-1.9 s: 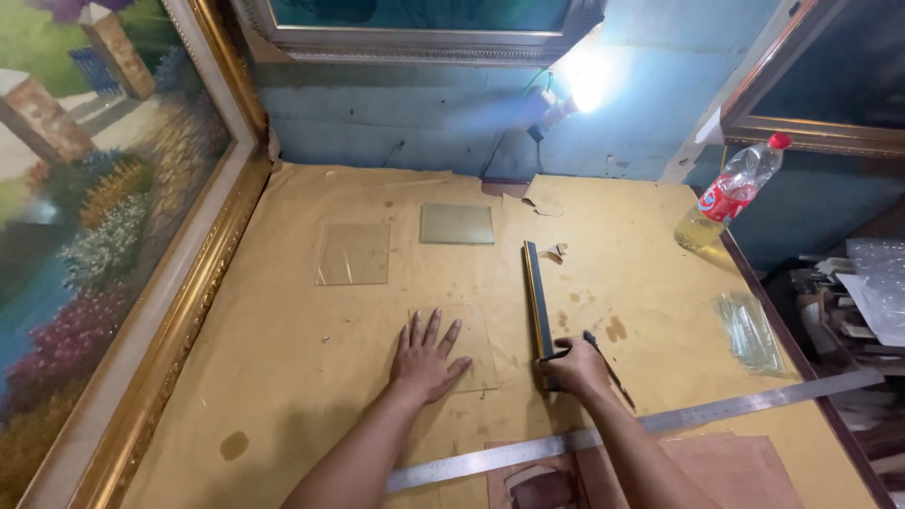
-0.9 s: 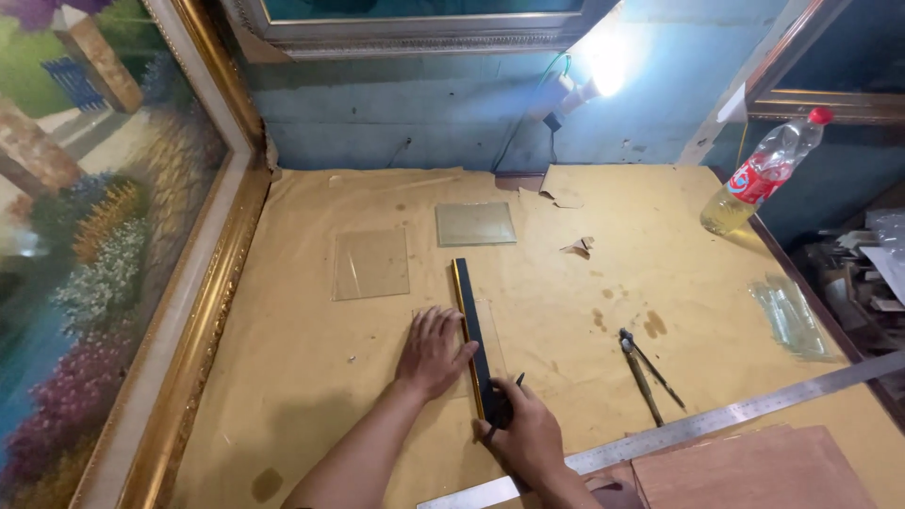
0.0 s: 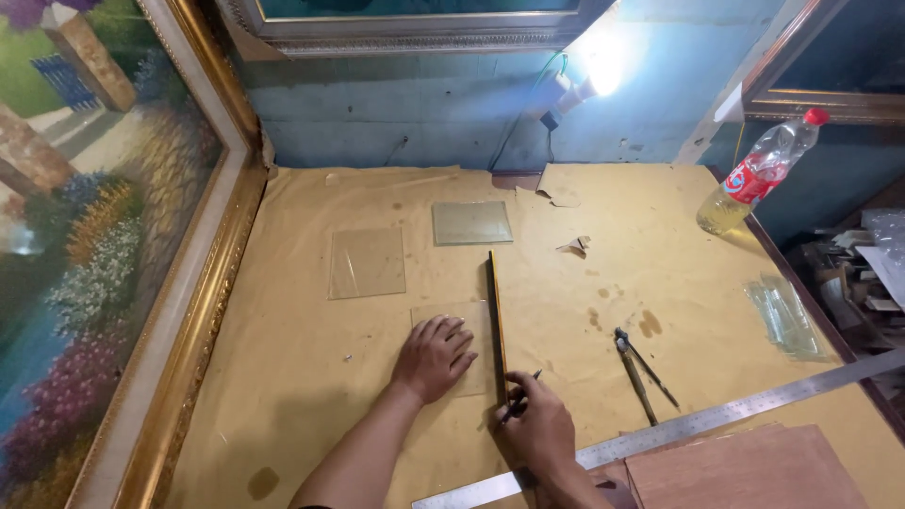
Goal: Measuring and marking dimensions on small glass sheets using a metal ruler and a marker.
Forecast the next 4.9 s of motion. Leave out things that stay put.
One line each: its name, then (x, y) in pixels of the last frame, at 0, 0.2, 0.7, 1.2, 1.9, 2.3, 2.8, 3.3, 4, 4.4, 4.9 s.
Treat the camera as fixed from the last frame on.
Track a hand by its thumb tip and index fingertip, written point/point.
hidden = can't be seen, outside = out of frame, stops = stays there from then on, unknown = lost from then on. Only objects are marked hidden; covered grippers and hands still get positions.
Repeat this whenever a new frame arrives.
black and gold straightedge: (498, 332) (483, 335) (473, 342) (476, 351) (477, 353) (472, 346) (492, 332) (503, 334) (488, 336) (469, 343) (467, 341)
thin black marker: (516, 394) (498, 411) (506, 416) (512, 427) (516, 430) (509, 412) (548, 418) (550, 412) (530, 413) (510, 422) (507, 426)
left hand: (473, 355)/(468, 341) (473, 353)/(460, 321) (476, 359)/(465, 317) (481, 360)/(468, 316) (482, 362)/(470, 320) (470, 354)/(462, 322) (464, 358)/(460, 316) (489, 371)/(464, 318) (472, 325)/(466, 325) (471, 352)/(467, 318) (472, 352)/(463, 315)
right hand: (507, 412)/(505, 376) (485, 420)/(483, 382) (480, 436)/(487, 392) (489, 456)/(491, 403) (494, 456)/(494, 409) (481, 438)/(500, 408) (543, 404)/(535, 388) (531, 398)/(533, 388) (499, 407)/(512, 398) (480, 443)/(490, 398) (478, 437)/(486, 403)

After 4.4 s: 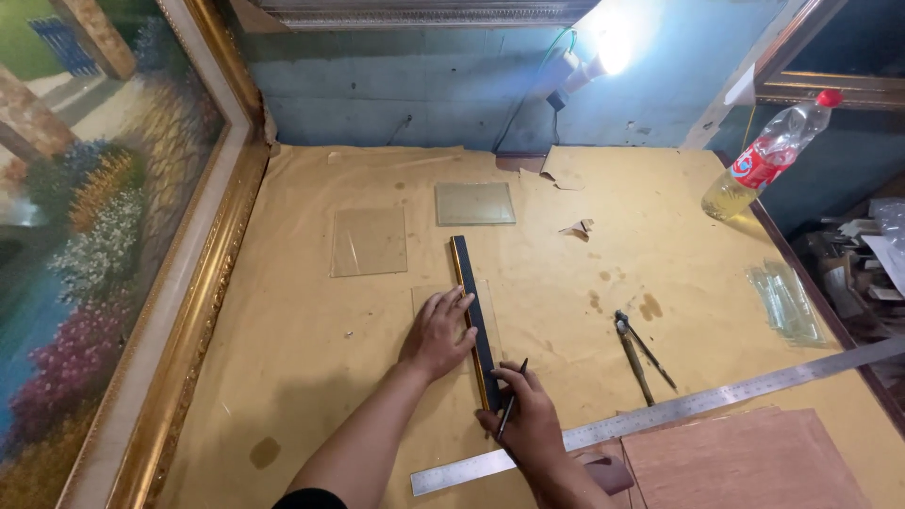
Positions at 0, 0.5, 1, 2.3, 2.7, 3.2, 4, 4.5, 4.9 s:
thin black marker: (512, 397) (508, 401) (504, 399) (506, 402) (505, 401) (505, 401) (535, 392) (556, 376) (556, 376)
dark-handled glass cutter: (648, 353) (648, 353) (648, 353) (648, 353) (648, 353) (648, 353) (648, 353) (648, 349) (567, 322)
left hand: (474, 329)/(471, 295) (475, 329)/(467, 292) (472, 324)/(464, 290) (473, 325)/(466, 290) (473, 325)/(466, 291) (474, 325)/(465, 290) (487, 370)/(472, 292) (483, 367)/(467, 295) (484, 363)/(469, 293)
right hand: (482, 417)/(492, 374) (480, 411)/(488, 378) (478, 405)/(488, 377) (479, 406)/(488, 383) (481, 405)/(489, 385) (480, 405)/(488, 385) (533, 389)/(518, 375) (652, 357)/(657, 357) (572, 335)/(567, 325)

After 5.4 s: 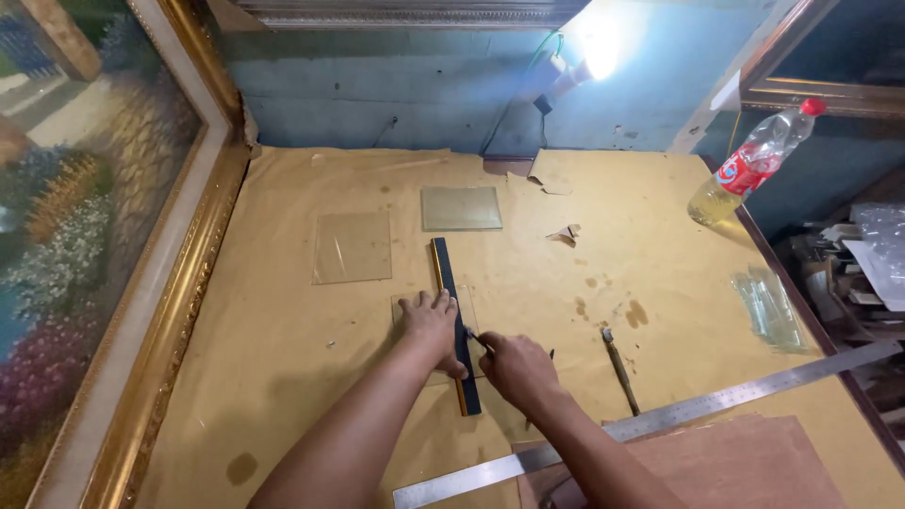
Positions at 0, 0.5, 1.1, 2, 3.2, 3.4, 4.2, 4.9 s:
dark-handled glass cutter: (486, 346) (473, 316) (490, 381) (490, 392) (506, 379) (493, 381) (457, 285) (458, 283)
left hand: (467, 376)/(452, 303) (465, 375)/(451, 302) (467, 380)/(452, 298) (465, 381)/(452, 301) (466, 376)/(455, 305) (467, 376)/(454, 306) (439, 328)/(456, 308) (436, 332)/(455, 306)
right hand: (486, 355)/(479, 343) (474, 328)/(470, 316) (495, 401)/(488, 375) (492, 410)/(486, 390) (503, 380)/(497, 373) (491, 385)/(487, 378) (476, 291)/(468, 284) (470, 290)/(470, 286)

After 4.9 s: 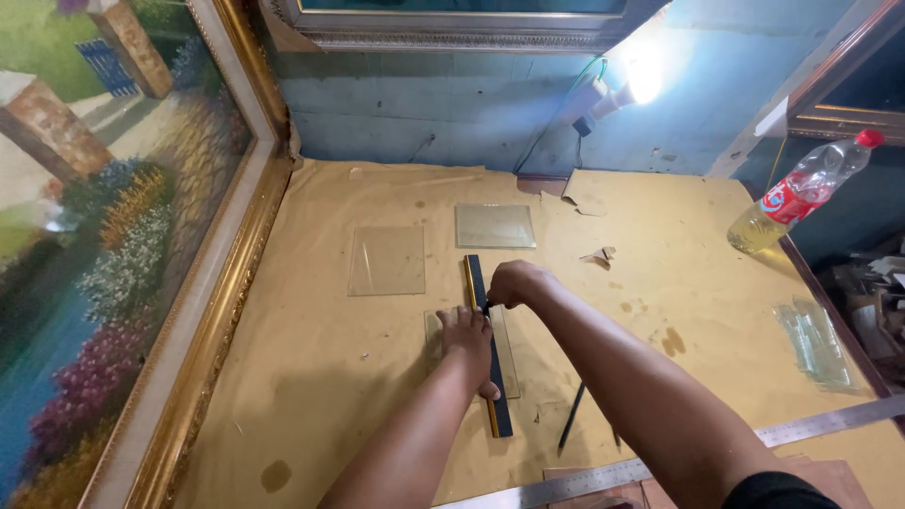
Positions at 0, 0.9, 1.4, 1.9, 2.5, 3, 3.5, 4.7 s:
black and gold straightedge: (488, 342) (488, 342) (488, 342) (491, 345) (530, 330) stops
small clear glass sheet: (471, 353) (471, 353) (471, 353) (471, 353) (472, 353) (473, 356) (481, 377) (615, 382)
dark-handled glass cutter: (492, 298) (492, 299) (500, 335) (534, 410) (584, 368) (604, 387) stops
left hand: (475, 348)/(493, 323) (473, 351)/(491, 323) (497, 395)/(487, 325) (500, 396)/(491, 325) (455, 374)/(419, 350) (455, 382)/(421, 378) (441, 387)/(434, 376) (594, 381)/(587, 369)
right hand: (505, 306)/(504, 302) (500, 304)/(503, 302) (495, 340)/(506, 340) (524, 420)/(535, 414) (563, 397)/(589, 398) (508, 385)/(520, 377) (517, 397)/(509, 389) (737, 437)/(728, 410)

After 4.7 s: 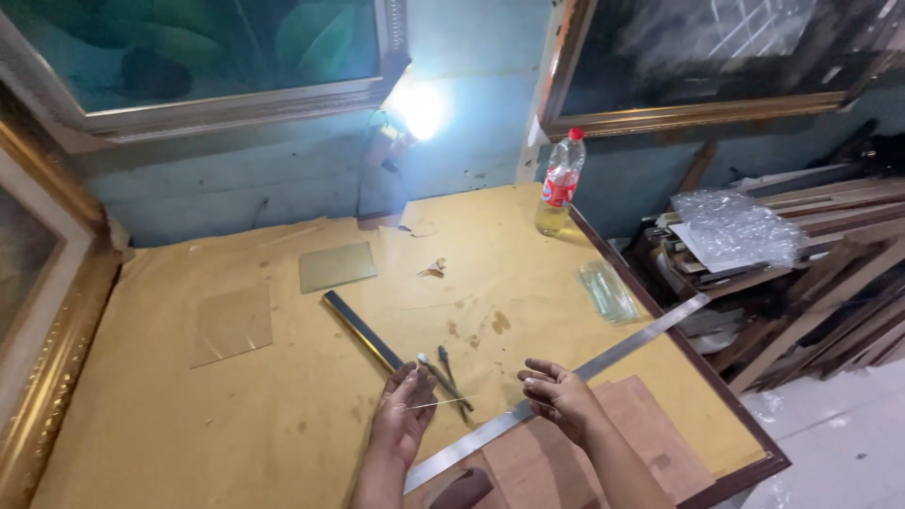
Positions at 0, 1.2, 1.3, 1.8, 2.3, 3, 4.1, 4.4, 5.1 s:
small clear glass sheet: (441, 370) (528, 336) (529, 335) (469, 348) (377, 311) (338, 262) stops
small clear glass sheet: (233, 324) (233, 324) (233, 324) (233, 324) (233, 324) (233, 324) (241, 329) (280, 352) (329, 386)
narrow glass offcut strip: (526, 370) (630, 287) (624, 287) hidden hidden hidden hidden hidden hidden
left hand: (416, 374)/(410, 366) (507, 343)/(500, 338) (506, 345)/(499, 337) (442, 370)/(436, 362) (276, 374)/(307, 389) (326, 374)/(314, 369) (255, 349)/(236, 339) (300, 390)/(271, 369) (353, 455)/(322, 415)
right hand: (528, 381)/(526, 364) (636, 294)/(632, 296) (622, 295)/(616, 302) (497, 367)/(487, 362) (391, 336)/(393, 327) (316, 276)/(323, 271) (264, 320)/(266, 320) (314, 340)/(319, 341) (368, 402)/(375, 393)

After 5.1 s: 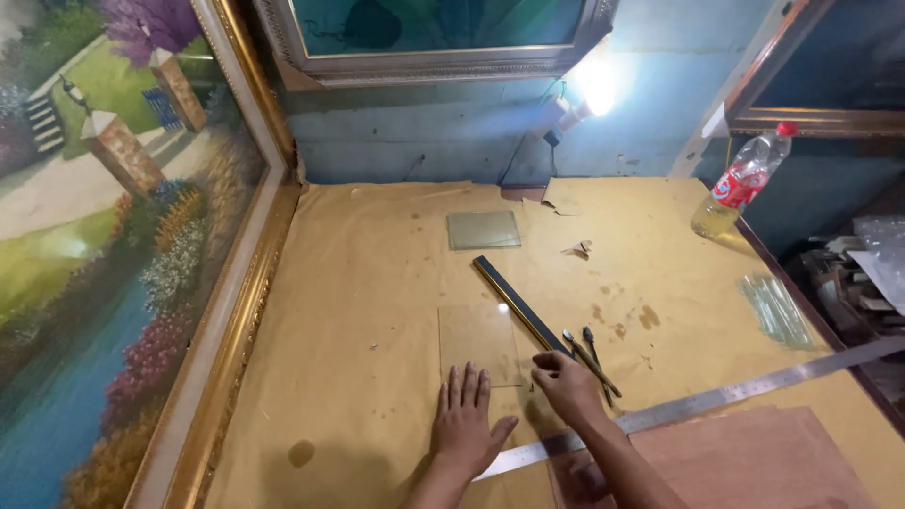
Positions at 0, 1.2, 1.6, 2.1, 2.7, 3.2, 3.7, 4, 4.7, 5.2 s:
thin black marker: (571, 383) (571, 383) (571, 383) (571, 383) (571, 383) (557, 402) (559, 322) (544, 335) (536, 343) (537, 345)
long steel ruler: (686, 406) (666, 403) (676, 395) (688, 371) (685, 364) (682, 366) stops
left hand: (515, 415)/(484, 370) (629, 404)/(596, 387) (568, 392)/(536, 373) (495, 386)/(467, 374) (482, 373)/(441, 376) stops
right hand: (532, 369)/(534, 361) (661, 423)/(655, 392) (667, 399)/(680, 409) (655, 389)/(653, 374) (641, 381)/(633, 351) (558, 410)/(560, 401) (563, 310)/(534, 322) (527, 341)/(520, 335) (522, 352)/(516, 350) (521, 354)/(516, 351)

